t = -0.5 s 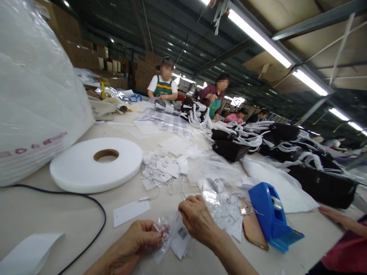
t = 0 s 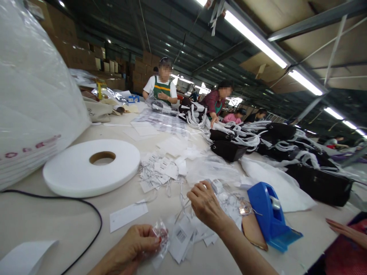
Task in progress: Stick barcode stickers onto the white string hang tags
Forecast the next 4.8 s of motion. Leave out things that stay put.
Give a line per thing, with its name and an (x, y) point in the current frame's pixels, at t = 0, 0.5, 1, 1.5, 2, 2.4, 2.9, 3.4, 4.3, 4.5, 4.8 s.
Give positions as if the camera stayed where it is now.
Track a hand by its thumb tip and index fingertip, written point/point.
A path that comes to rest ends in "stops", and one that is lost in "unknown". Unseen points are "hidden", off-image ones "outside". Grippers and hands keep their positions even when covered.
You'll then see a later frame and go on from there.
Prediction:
white barcode hang tag with string: (180, 238) (181, 237) (180, 236) (182, 237) (183, 237) (183, 242) (172, 228) (175, 241) (176, 240) (180, 235) (195, 223)
small clear plastic sleeve: (161, 241) (162, 239) (157, 232) (164, 240) (160, 234) (163, 232) (166, 239) (167, 245) (168, 257) (169, 255) (167, 248)
right hand: (194, 198)/(190, 204) (194, 190)/(190, 194) (189, 195)/(186, 196) (192, 196)/(189, 195) (189, 218)/(187, 207) (182, 224)/(180, 231) (178, 218)/(180, 233) (180, 274)/(172, 242) (184, 274)/(173, 224) (186, 260)/(176, 219) (206, 233)/(195, 204)

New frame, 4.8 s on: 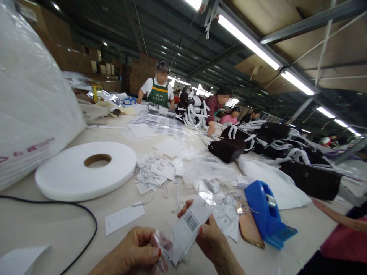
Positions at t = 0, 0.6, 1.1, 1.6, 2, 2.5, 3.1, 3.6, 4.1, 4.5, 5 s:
white barcode hang tag with string: (191, 222) (196, 224) (190, 227) (186, 230) (185, 233) (183, 236) (182, 236) (183, 236) (187, 241) (187, 243) (185, 245)
small clear plastic sleeve: (162, 248) (159, 260) (162, 258) (166, 266) (167, 268) (167, 268) (165, 269) (165, 268) (164, 266) (167, 268) (166, 271)
left hand: (164, 250)/(169, 249) (168, 252)/(164, 259) (167, 266)/(165, 272) outside outside outside outside outside/(175, 269) (167, 258)/(166, 257) (167, 265)/(167, 263) (166, 269)/(167, 267)
right hand: (201, 232)/(191, 204) (209, 228)/(196, 201) (204, 228)/(187, 205) (196, 230)/(182, 207) (198, 236)/(181, 210) (196, 239)/(181, 212) (193, 239)/(181, 211) (193, 245)/(183, 212) (199, 260)/(189, 217) (200, 262)/(189, 219) (198, 263)/(188, 219)

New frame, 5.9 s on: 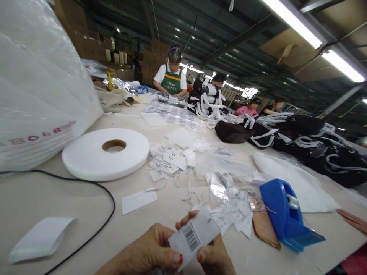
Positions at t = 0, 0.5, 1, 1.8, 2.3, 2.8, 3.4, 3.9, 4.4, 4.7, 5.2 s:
white barcode hang tag with string: (193, 238) (188, 241) (189, 247) (182, 225) (181, 226) (173, 245) (164, 258) (162, 270) (165, 261) (165, 256) (163, 252)
small clear plastic sleeve: (173, 263) (170, 261) (173, 264) (172, 249) (176, 245) (172, 262) (162, 272) outside outside (165, 273) (163, 266)
left hand: (184, 259)/(185, 264) (182, 251)/(184, 253) (179, 264)/(189, 262) (182, 233)/(178, 242) (164, 240)/(169, 228) (154, 273)/outside (168, 246)/(162, 250) (172, 240)/(169, 237) (173, 219)/(168, 231) (172, 217)/(167, 229) (166, 214)/(162, 227)
right hand: (203, 267)/(196, 215) (195, 270)/(189, 219) outside/(189, 223) (180, 243)/(178, 233) (184, 245)/(183, 238) (182, 269)/(177, 256) outside/(168, 272) unknown

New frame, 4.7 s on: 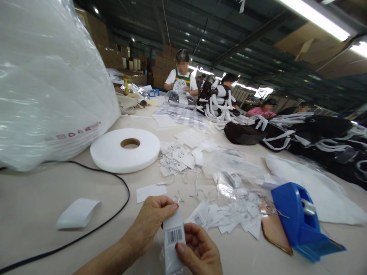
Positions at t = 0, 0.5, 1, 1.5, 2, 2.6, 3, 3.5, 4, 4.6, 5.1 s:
white barcode hang tag with string: (174, 238) (172, 235) (171, 239) (172, 234) (172, 248) (171, 248) (173, 252) (173, 245) (173, 248) (173, 253) (172, 257)
small clear plastic sleeve: (174, 251) (172, 246) (171, 249) (172, 243) (172, 254) (170, 255) (173, 257) (173, 250) (174, 251) (173, 255) (172, 258)
left hand: (181, 205)/(176, 216) (176, 203)/(172, 214) (176, 207)/(171, 219) (176, 203)/(172, 215) (179, 214)/(174, 226) (179, 216)/(175, 227) (181, 220)/(176, 231) (178, 214)/(173, 224) (179, 215)/(174, 226) (179, 222)/(173, 232) (182, 214)/(178, 223)
right hand: (180, 247)/(182, 231) (175, 254)/(178, 232) (179, 243)/(183, 229) (174, 259)/(181, 223) (177, 243)/(184, 223) (182, 231)/(185, 220) (182, 229)/(187, 221) (176, 242)/(182, 225) (176, 237)/(181, 222) (174, 242)/(178, 225) (175, 243)/(180, 226)

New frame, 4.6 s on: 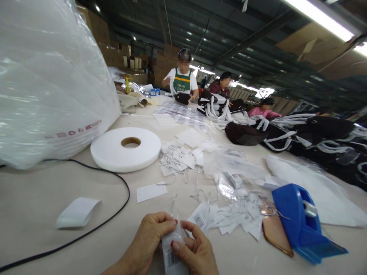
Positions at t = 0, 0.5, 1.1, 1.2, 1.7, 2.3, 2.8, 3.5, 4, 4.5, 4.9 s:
white barcode hang tag with string: (173, 254) (172, 257) (173, 262) (172, 264) (171, 267) (174, 269) (171, 271) (167, 274) (168, 274) outside outside
small clear plastic sleeve: (173, 255) (172, 258) (173, 262) (172, 264) (171, 267) (174, 269) (171, 271) (167, 274) (168, 274) outside outside
left hand: (179, 222)/(173, 232) (182, 214)/(178, 223) (172, 203)/(169, 210) (170, 202)/(170, 213) (161, 190)/(160, 191) (159, 212)/(164, 210) (160, 247)/(146, 249) (155, 247)/(156, 263) (157, 246)/(154, 263) (161, 247)/(153, 267) (162, 249)/(153, 268)
right hand: (174, 242)/(179, 225) (175, 243)/(180, 226) (176, 246)/(181, 232) (176, 248)/(180, 235) (176, 258)/(178, 243) (180, 261)/(181, 246) unknown

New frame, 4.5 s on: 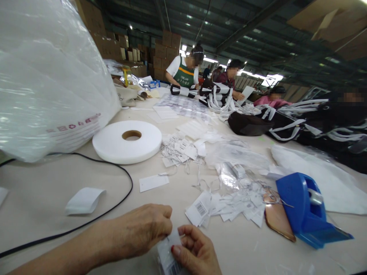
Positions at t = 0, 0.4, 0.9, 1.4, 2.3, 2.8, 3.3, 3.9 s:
white barcode hang tag with string: (170, 257) (172, 259) (176, 260) (181, 260) (183, 258) (178, 241) (178, 258) (178, 264)
small clear plastic sleeve: (170, 257) (172, 259) (176, 259) (180, 257) (182, 254) (177, 237) (177, 253) (177, 260)
left hand: (163, 233)/(156, 250) (165, 235)/(156, 251) (160, 234)/(158, 247) (173, 242)/(173, 239) (182, 240)/(174, 236) (174, 218)/(166, 218) (176, 232)/(169, 228) (172, 248)/(167, 241)
right hand: (176, 249)/(177, 236) (178, 244)/(179, 234) (180, 239)/(180, 235) (183, 235)/(184, 231) (185, 233)/(187, 229) unknown

